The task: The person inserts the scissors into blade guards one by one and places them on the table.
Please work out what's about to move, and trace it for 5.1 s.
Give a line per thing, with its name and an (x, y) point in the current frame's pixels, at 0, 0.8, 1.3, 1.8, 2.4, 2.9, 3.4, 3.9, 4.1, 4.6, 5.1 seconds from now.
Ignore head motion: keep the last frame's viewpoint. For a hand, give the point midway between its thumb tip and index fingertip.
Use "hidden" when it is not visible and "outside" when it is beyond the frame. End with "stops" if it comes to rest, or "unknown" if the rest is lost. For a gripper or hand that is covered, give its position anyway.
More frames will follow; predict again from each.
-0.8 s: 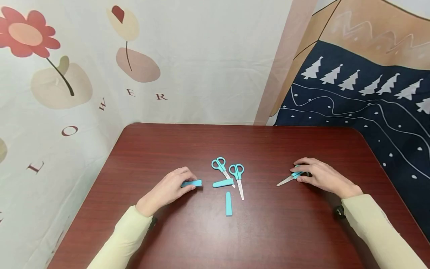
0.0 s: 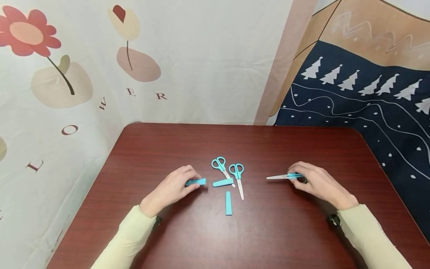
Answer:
teal-handled scissors: (288, 176) (270, 177) (264, 178) (258, 178) (251, 180) (249, 180) (247, 180) (246, 180) stops
teal blade guard: (196, 182) (203, 181) (208, 180) (212, 179) (216, 179) (217, 179) (218, 179) (221, 179) stops
left hand: (194, 185) (201, 184) (206, 183) (209, 181) (213, 180) (214, 180) (216, 181) (218, 180) (218, 181) stops
right hand: (284, 179) (269, 180) (261, 182) (255, 183) (249, 183) (246, 183) (245, 183) (243, 184) stops

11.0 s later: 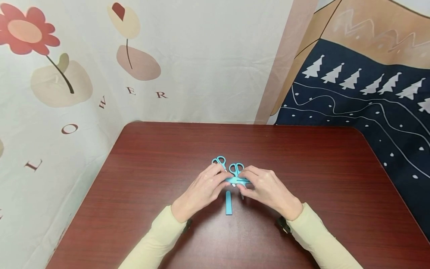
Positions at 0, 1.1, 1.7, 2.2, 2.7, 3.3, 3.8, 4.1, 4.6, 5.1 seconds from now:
teal-handled scissors: (238, 181) (237, 184) (232, 180) (212, 169) (201, 162) (197, 159) stops
teal blade guard: (229, 180) (228, 184) (222, 181) (201, 169) (191, 162) (187, 158) stops
left hand: (225, 181) (225, 185) (217, 181) (197, 172) (188, 164) (183, 160) (184, 160) (186, 156) (205, 167) (220, 181)
right hand: (233, 183) (232, 185) (233, 179) (246, 172) (252, 172) stops

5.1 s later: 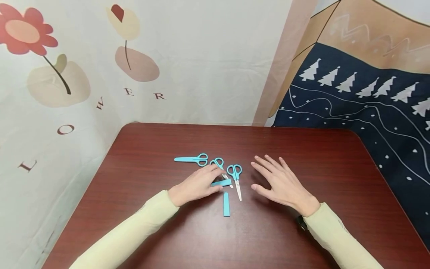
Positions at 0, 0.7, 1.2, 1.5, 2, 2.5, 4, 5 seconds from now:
teal-handled scissors: (236, 179) (236, 179) (236, 180) (236, 180) (238, 180) (241, 182) (251, 182) (248, 182)
left hand: (218, 183) (214, 186) (209, 187) (209, 187) (209, 187) (209, 187) (212, 187) (209, 185)

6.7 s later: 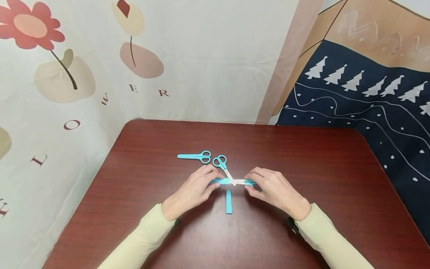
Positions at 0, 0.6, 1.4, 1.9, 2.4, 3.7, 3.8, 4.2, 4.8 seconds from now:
teal blade guard: (221, 181) (223, 180) (225, 181) (225, 182) (227, 182) stops
left hand: (216, 183) (218, 183) (220, 183) (222, 185) (223, 184) stops

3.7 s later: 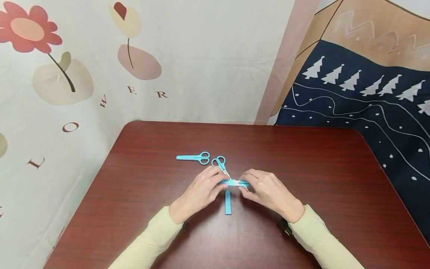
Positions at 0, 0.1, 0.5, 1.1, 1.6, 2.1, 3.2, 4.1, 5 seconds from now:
teal-handled scissors: (239, 183) (239, 183) (239, 183) (238, 182) (238, 182) (238, 183) (237, 184) (235, 183) (207, 178)
teal blade guard: (228, 182) (228, 182) (228, 182) (228, 181) (229, 182) (229, 182) (228, 184) (224, 182) (196, 177)
left hand: (223, 184) (223, 184) (224, 184) (224, 184) (225, 184) (226, 184) (225, 185) (219, 184) (193, 179)
right hand: (235, 186) (235, 186) (235, 186) (233, 185) (233, 185) (233, 185) (232, 186) (232, 179) (242, 177)

